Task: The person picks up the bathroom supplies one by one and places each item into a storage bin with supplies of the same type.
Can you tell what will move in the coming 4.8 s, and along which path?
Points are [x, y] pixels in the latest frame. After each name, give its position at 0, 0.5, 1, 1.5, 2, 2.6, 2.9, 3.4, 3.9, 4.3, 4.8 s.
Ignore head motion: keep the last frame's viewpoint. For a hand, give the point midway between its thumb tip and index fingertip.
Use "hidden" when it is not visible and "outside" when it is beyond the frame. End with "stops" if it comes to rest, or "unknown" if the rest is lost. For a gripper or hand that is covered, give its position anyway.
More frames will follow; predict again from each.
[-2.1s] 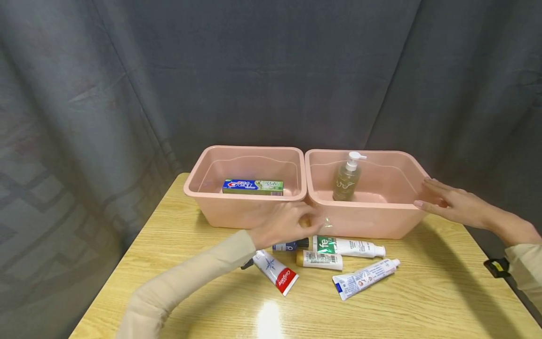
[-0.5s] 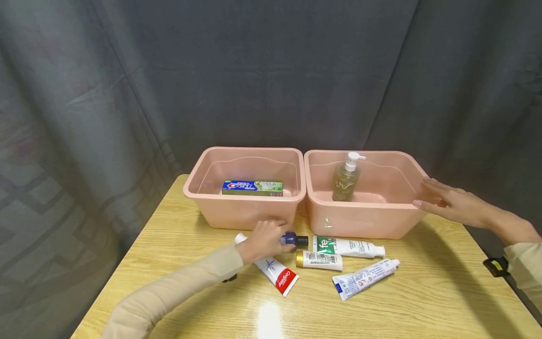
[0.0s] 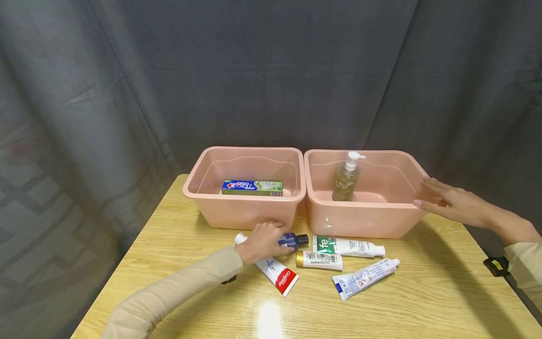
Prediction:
small blue bottle with black cap: [288, 242] [287, 242] [288, 242] [293, 238] [299, 236] [302, 234] [303, 233] [308, 229] [313, 227] [318, 225] [325, 221]
left hand: [294, 243] [293, 244] [293, 246] [301, 243] [307, 241] [308, 239] [310, 237] [315, 234] [321, 231] [325, 230] [333, 224]

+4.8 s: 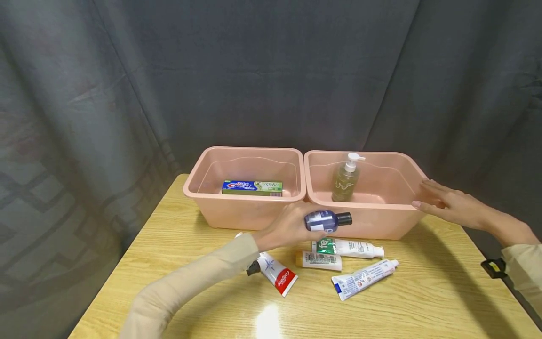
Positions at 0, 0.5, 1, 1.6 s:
small blue bottle with black cap: [325, 221] [333, 214] [339, 204] [341, 190]
left hand: [333, 225] [341, 219] [345, 208] [349, 192]

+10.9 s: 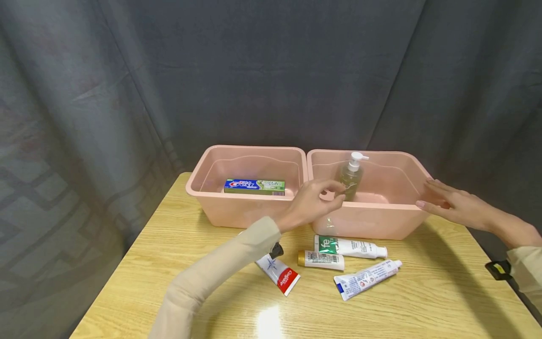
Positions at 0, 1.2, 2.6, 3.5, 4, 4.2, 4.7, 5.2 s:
left hand: [349, 195] [347, 219] [337, 234] [333, 251] [330, 259] [330, 261] [325, 265] [322, 265]

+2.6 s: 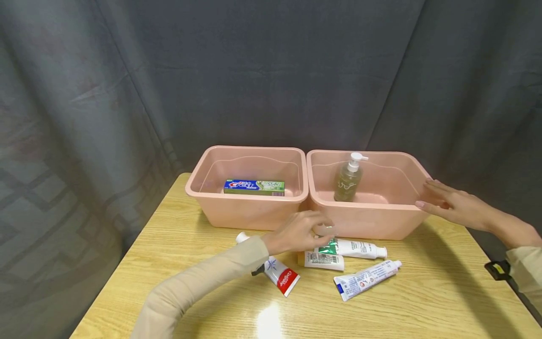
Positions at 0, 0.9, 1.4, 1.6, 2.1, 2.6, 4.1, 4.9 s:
small white bottle with gold cap: [322, 260] [322, 260] [322, 260] [322, 260] [323, 260] [323, 260] [325, 257] [331, 251]
left hand: [337, 234] [333, 251] [330, 259] [329, 261] [325, 265] [322, 265] [324, 259] [329, 253]

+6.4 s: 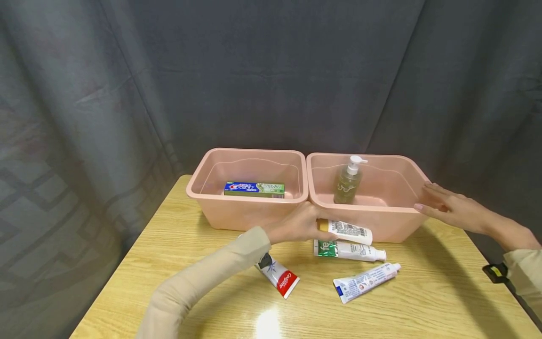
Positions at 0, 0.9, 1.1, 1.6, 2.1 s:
small white bottle with gold cap: [346, 231] [362, 212] [365, 208] [365, 197] [362, 189]
left hand: [343, 232] [356, 214] [359, 210] [360, 199] [360, 191]

